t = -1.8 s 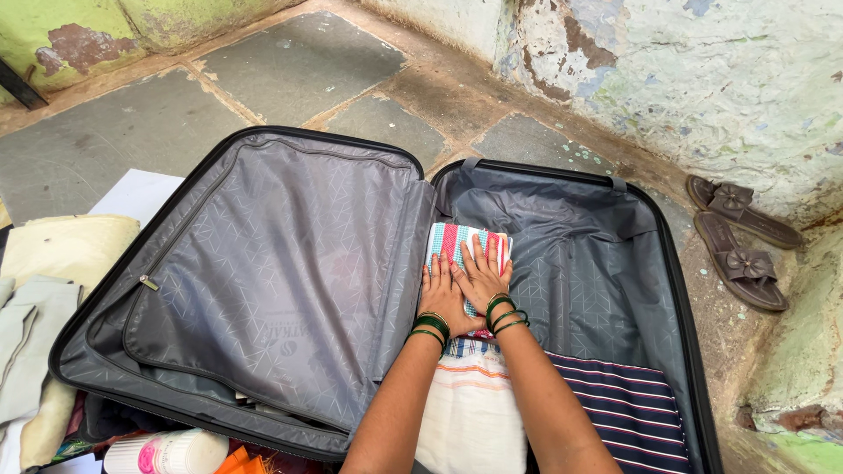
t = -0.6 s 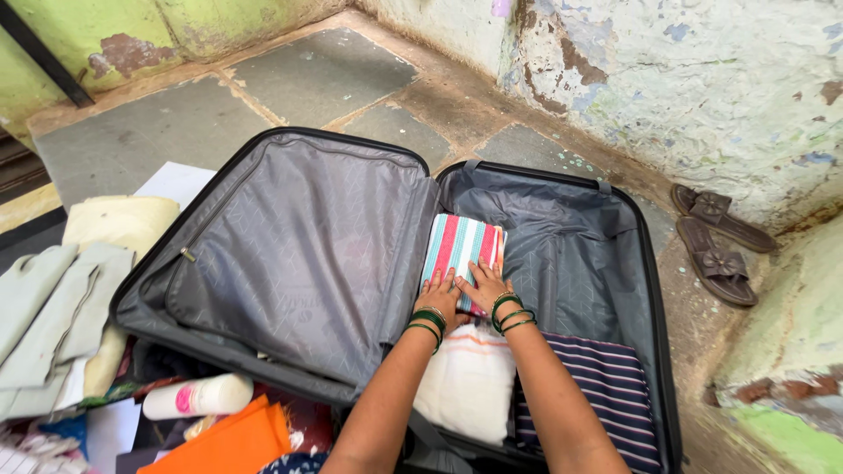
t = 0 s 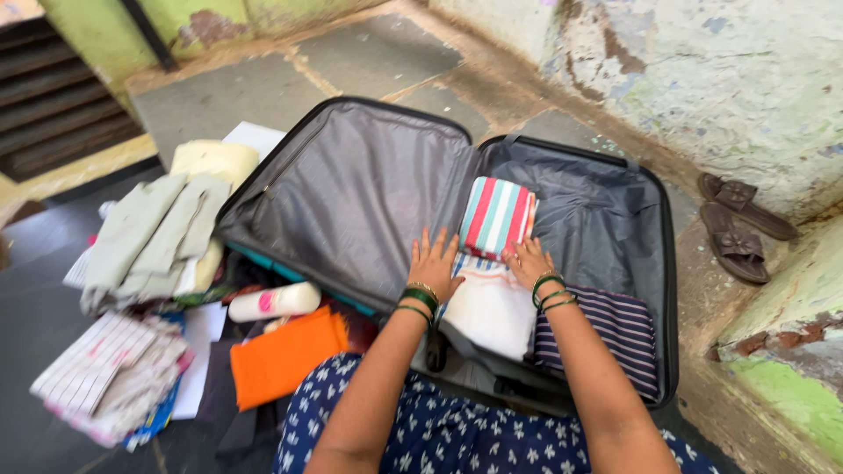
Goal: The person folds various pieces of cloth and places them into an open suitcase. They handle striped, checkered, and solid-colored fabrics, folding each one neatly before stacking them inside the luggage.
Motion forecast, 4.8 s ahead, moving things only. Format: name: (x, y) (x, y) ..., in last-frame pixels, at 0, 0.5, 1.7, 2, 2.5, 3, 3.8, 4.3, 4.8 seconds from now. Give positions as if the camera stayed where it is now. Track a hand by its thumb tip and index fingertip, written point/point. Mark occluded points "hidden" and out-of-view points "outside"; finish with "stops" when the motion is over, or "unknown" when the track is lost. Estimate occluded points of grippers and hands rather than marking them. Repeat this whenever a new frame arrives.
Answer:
white checkered cloth with purple border: (92, 361) (92, 361) (92, 361) (119, 361) (159, 331) (207, 342) (433, 229) (519, 299) (524, 302)
left hand: (462, 280)/(454, 235) (353, 293)/(335, 246) (144, 385)/(80, 374) (114, 405)/(69, 375) (170, 377)/(110, 342) (161, 369)/(130, 360) (340, 205)/(337, 196) (453, 286)/(448, 271) (520, 309)/(504, 278)
right hand: (504, 253)/(513, 240) (401, 251)/(406, 230) (155, 389)/(151, 344) (147, 390)/(148, 340) (175, 341)/(182, 327) (206, 340)/(201, 331) (483, 227)/(480, 209) (579, 330)/(576, 304) (549, 309)/(566, 287)

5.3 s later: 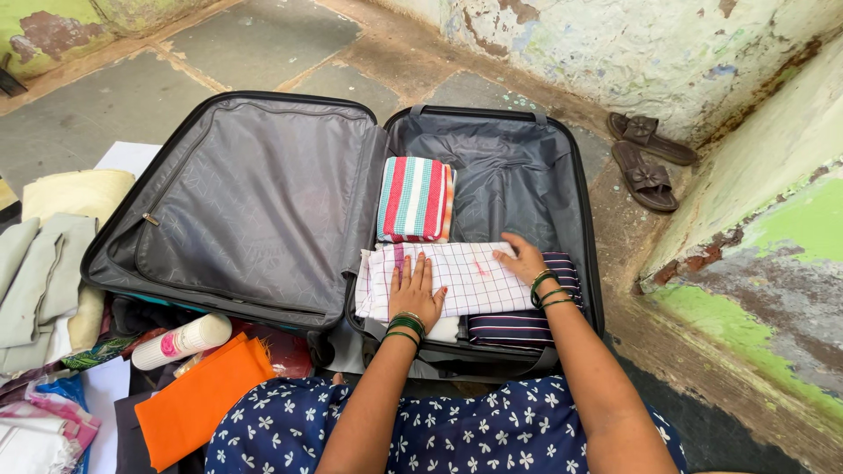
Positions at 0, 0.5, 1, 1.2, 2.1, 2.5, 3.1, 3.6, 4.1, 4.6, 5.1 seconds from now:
white checkered cloth with purple border: (450, 276) (453, 274) (461, 258) (464, 167) (453, 280) (445, 273) (447, 277) (449, 279) (445, 278) (428, 127) (421, 249)
left hand: (445, 285)/(426, 258) (447, 292)/(416, 256) (392, 249)/(383, 233) (355, 160)/(359, 149) (408, 297)/(407, 269) (479, 255)/(469, 232) (441, 249)/(443, 240) (440, 257)/(437, 250) (428, 247)/(425, 242) (250, 136)/(253, 126) (291, 270)/(294, 269)
right hand: (495, 254)/(504, 235) (503, 303)/(493, 299) (535, 224)/(527, 215) (565, 145)/(564, 132) (516, 248)/(512, 243) (495, 251)/(510, 242) (458, 284)/(450, 263) (516, 260)/(530, 266) (492, 250)/(488, 248) (597, 147)/(598, 139) (560, 264)/(564, 263)

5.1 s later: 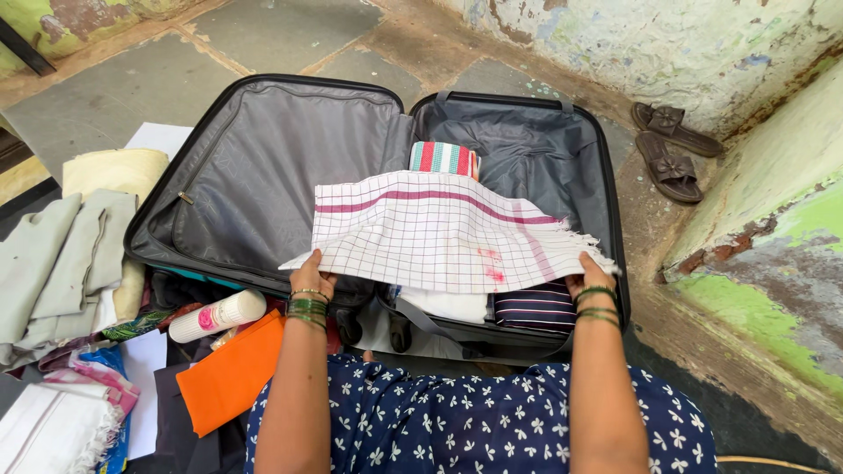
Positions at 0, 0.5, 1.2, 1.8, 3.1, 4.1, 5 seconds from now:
white checkered cloth with purple border: (445, 234) (465, 256) (457, 239) (454, 235) (448, 233) (443, 233) (439, 228)
left hand: (318, 251)/(321, 251) (308, 279)/(314, 287) (310, 207)/(295, 206) (331, 257)/(303, 266) (315, 243)/(316, 254) (304, 232)/(310, 232) (310, 225)/(302, 198)
right hand: (584, 253)/(587, 252) (637, 278)/(666, 279) (594, 209)/(642, 218) (354, 275)/(353, 238) (378, 219)/(377, 211) (429, 237)/(454, 218) (487, 224)/(476, 217)

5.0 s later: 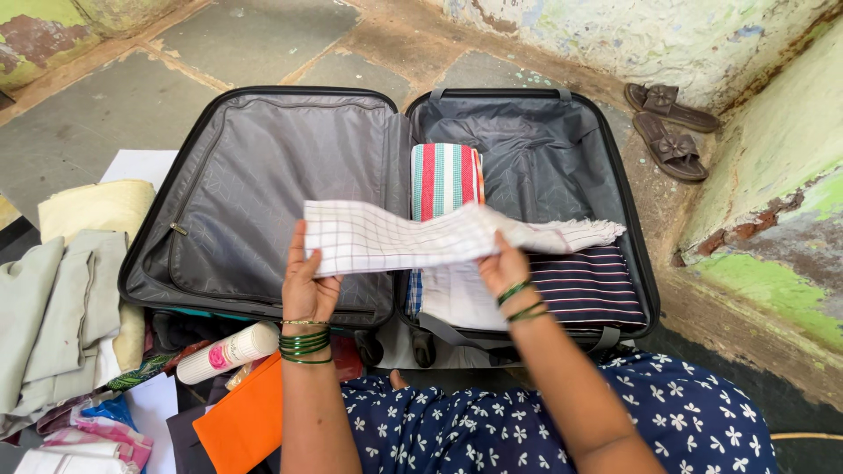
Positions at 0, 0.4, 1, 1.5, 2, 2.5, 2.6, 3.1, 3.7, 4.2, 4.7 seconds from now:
white checkered cloth with purple border: (454, 237) (506, 151) (537, 226) (598, 207) (494, 272) (492, 272) (494, 273) (497, 268) (421, 232) (465, 252) (468, 275)
left hand: (320, 251)/(306, 221) (427, 277)/(424, 249) (550, 227)/(539, 153) (628, 145)/(588, 128) (420, 250)/(395, 247) (424, 311)/(431, 272) (421, 306)/(429, 274) (416, 288)/(419, 270) (409, 275)/(381, 249) (384, 283)/(377, 253) (393, 303)/(402, 260)
right hand: (501, 227)/(488, 220) (589, 94)/(552, 93) (569, 189)/(542, 186) (625, 216)/(616, 192) (572, 235)/(562, 238) (570, 263)/(561, 256) (568, 259)/(560, 254) (569, 253)/(557, 252) (410, 149)/(397, 153) (518, 224)/(506, 221) (534, 281)/(532, 274)

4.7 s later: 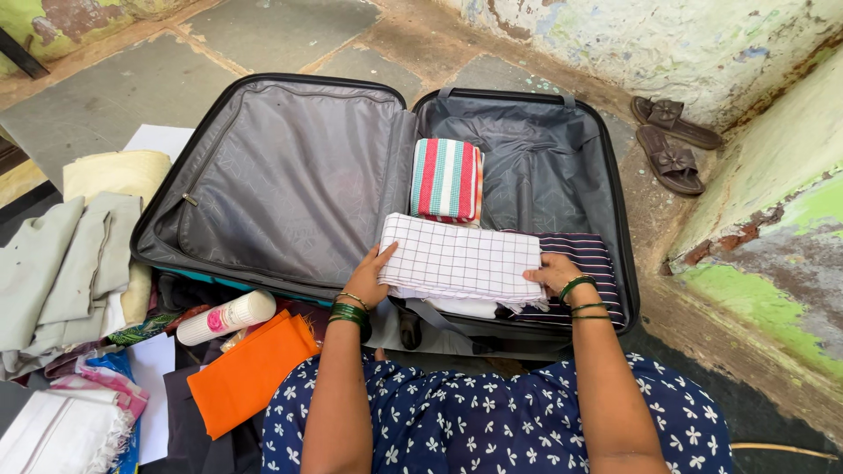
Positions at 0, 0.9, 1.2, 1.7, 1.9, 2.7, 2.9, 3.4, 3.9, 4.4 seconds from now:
left hand: (386, 282)/(398, 242) (427, 266)/(442, 245) (436, 264)/(447, 236) (489, 262)/(496, 252) (489, 264)/(497, 259) (490, 280)/(492, 266) (492, 281)/(492, 266) (498, 275)/(496, 242) (493, 265)/(489, 239) (412, 257)/(402, 227)
right hand: (524, 273)/(523, 267) (476, 257)/(497, 234) (520, 259)/(522, 253) (524, 259)/(521, 253) (528, 242)/(528, 237) (507, 261)/(515, 250) (505, 256)/(508, 252) (516, 242)/(516, 230) (545, 219)/(545, 208) (481, 254)/(499, 232)

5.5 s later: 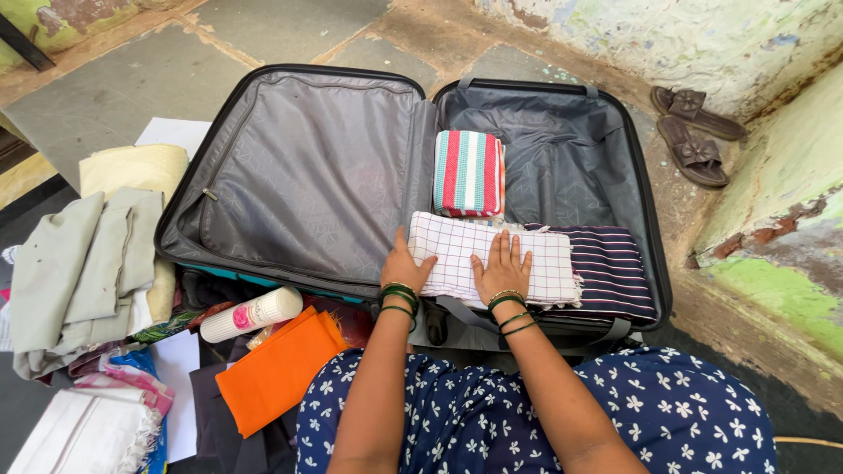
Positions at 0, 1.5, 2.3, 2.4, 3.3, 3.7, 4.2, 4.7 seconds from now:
white checkered cloth with purple border: (487, 262) (533, 249) (535, 255) (534, 256) (535, 252) (534, 259) (532, 262) (526, 244)
left hand: (433, 259)/(400, 230) (555, 268)/(525, 219) (557, 279)/(542, 234) (557, 275)/(537, 228) (532, 258)/(510, 222) (526, 253)/(511, 224) (530, 260)/(507, 227) (505, 239)/(474, 216)
right hand: (473, 257)/(501, 235) (544, 227)/(540, 218) (521, 240)/(530, 214) (524, 240)/(528, 220) (543, 244)/(565, 216) (525, 242)/(538, 224) (546, 245)/(551, 254) (550, 231)/(532, 235)

